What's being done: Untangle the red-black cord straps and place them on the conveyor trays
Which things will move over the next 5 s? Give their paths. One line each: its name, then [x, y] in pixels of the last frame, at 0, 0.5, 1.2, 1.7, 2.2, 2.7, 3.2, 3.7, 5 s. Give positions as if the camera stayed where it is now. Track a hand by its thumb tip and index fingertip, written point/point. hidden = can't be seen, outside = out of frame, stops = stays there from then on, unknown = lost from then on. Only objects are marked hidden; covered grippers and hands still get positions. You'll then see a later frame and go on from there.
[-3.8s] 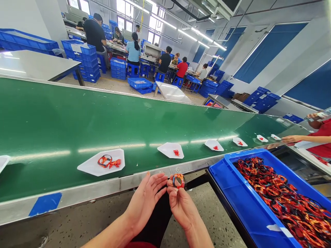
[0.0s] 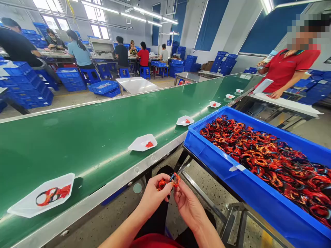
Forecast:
red-black cord strap: [175, 180] [162, 177] [158, 176] hidden hidden hidden hidden hidden hidden
red-black cord strap: [162, 185] [160, 189] [152, 188] [167, 190] [180, 191] [133, 198] [123, 190] [50, 197] outside
red-black cord strap: [161, 195] [157, 198] [150, 197] [161, 198] [172, 200] [132, 212] [115, 213] [97, 226] [130, 188]
left hand: [175, 183]/[174, 185] [162, 179]/[164, 185] [158, 177]/[161, 179] unknown
right hand: [179, 181]/[177, 176] [165, 183]/[161, 175] [165, 169]/[160, 180] unknown

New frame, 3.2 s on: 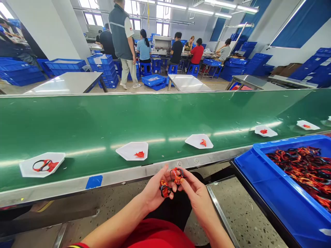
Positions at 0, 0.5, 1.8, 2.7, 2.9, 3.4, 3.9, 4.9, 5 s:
red-black cord strap: [177, 175] [130, 154] [95, 158] [95, 158] [95, 158] [95, 158] [95, 158] hidden hidden
red-black cord strap: [165, 189] [149, 190] [176, 176] [158, 144] stops
red-black cord strap: hidden hidden hidden hidden hidden hidden hidden [174, 151] [176, 157]
left hand: [168, 165]/[181, 175] [151, 171]/[155, 177] [154, 167]/[172, 168] [170, 175]/[179, 178] [182, 185]/[189, 191] [191, 196]/[196, 206] [195, 170]/[212, 177] [171, 148]/[178, 144] [172, 148]/[178, 144]
right hand: [181, 179]/[177, 169] [136, 156]/[131, 148] [180, 175]/[178, 172] [270, 155]/[263, 148] [305, 177]/[302, 162] unknown

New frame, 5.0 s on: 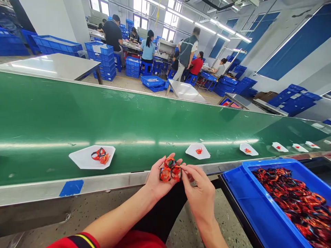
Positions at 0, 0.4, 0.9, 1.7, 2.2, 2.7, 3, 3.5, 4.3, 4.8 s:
red-black cord strap: [176, 172] [201, 172] [198, 171] [193, 170] [169, 153] [153, 155] stops
red-black cord strap: hidden [175, 171] [174, 170] [171, 168] [161, 167] [164, 170] [168, 171] [183, 173] [185, 173] [200, 153]
red-black cord strap: [170, 163] [172, 166] [170, 166] [166, 164] [154, 164] [156, 167] [158, 168] [164, 170] [165, 171] [165, 172]
red-black cord strap: [165, 174] [165, 176] [163, 177] [160, 176] [151, 177] [154, 179] [156, 181] [158, 183] [159, 184] [160, 186]
left hand: [168, 157]/[174, 153] [168, 160]/[173, 157] [166, 160]/[172, 157] [163, 159]/[169, 156] [153, 159]/[160, 155] [158, 162]/[165, 157] [159, 164]/[166, 160] [162, 165]/[169, 162] [163, 165]/[170, 163] [163, 166]/[171, 164]
right hand: [183, 173]/[179, 167] [193, 171]/[193, 170] [192, 172]/[192, 172] [188, 172]/[189, 173] [176, 152]/[174, 150] [171, 176]/[171, 162] [175, 178]/[177, 163] [189, 180]/[188, 171] [191, 180]/[191, 171] [202, 159]/[203, 153]

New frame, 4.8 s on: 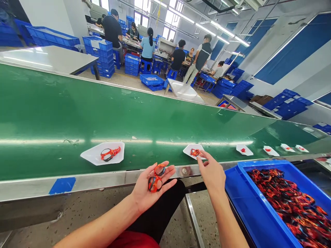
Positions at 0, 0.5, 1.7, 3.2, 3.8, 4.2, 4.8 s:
red-black cord strap: [195, 152] [85, 166] stops
red-black cord strap: [160, 170] [174, 175] [176, 185] [212, 155] stops
red-black cord strap: [155, 184] [161, 190] [162, 195] [161, 186] [174, 190] [175, 190] [177, 189]
left hand: [158, 164]/[167, 162] [166, 169]/[175, 171] [174, 180]/[175, 187] [161, 165]/[171, 169] [164, 168]/[177, 174] [174, 178]/[181, 176] [178, 183]/[183, 176]
right hand: [197, 158]/[199, 152] [178, 177]/[174, 174] [182, 183]/[178, 184] [169, 188]/[170, 171] [176, 197]/[179, 177] [178, 195]/[181, 174] [180, 196]/[186, 175]

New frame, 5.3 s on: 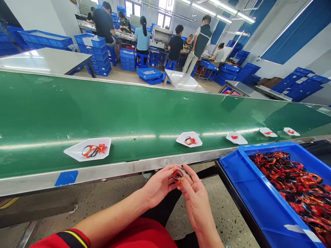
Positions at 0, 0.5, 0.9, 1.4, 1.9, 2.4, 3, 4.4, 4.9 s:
red-black cord strap: [178, 176] [184, 180] [185, 181] [184, 176] [211, 146] [202, 142] stops
red-black cord strap: hidden hidden hidden hidden hidden hidden hidden [206, 173] [196, 211]
bunch of red-black cord straps: hidden hidden hidden hidden hidden hidden hidden [187, 175] [165, 219]
left hand: [175, 170]/[180, 167] [177, 173]/[183, 170] [181, 178]/[185, 176] [177, 171]/[180, 171] [178, 175]/[182, 170] [173, 179]/[179, 173] [175, 180]/[181, 176] [184, 167]/[189, 169] [178, 196]/[183, 215]
right hand: [183, 177]/[185, 165] [189, 174]/[184, 168] [187, 178]/[184, 173] [200, 183]/[190, 170] [203, 160]/[200, 152] [224, 156]/[225, 140] [267, 188]/[264, 183] [185, 173]/[184, 163] [173, 216]/[174, 201]

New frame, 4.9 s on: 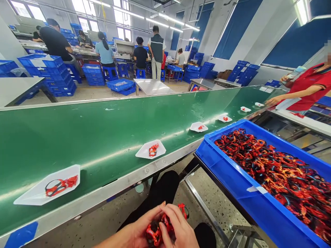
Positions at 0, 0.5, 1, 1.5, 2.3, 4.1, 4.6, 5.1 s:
red-black cord strap: [183, 211] [182, 221] [179, 222] [179, 223] [188, 218] hidden hidden hidden
red-black cord strap: hidden hidden hidden hidden [173, 238] hidden [164, 206] [169, 202]
bunch of red-black cord straps: [155, 233] [152, 240] [152, 236] [156, 243] [157, 242] hidden [150, 216] [150, 214]
left hand: [165, 203]/[172, 220] [165, 208]/[171, 220] [166, 214]/[178, 222] [167, 234]/[179, 225] [167, 228]/[181, 218] unknown
right hand: [163, 226]/[160, 210] [160, 242]/[158, 228] [164, 246]/[159, 237] outside/[165, 238] [194, 214]/[194, 202] outside/[210, 227] [164, 215]/[163, 198] [170, 209]/[172, 191]

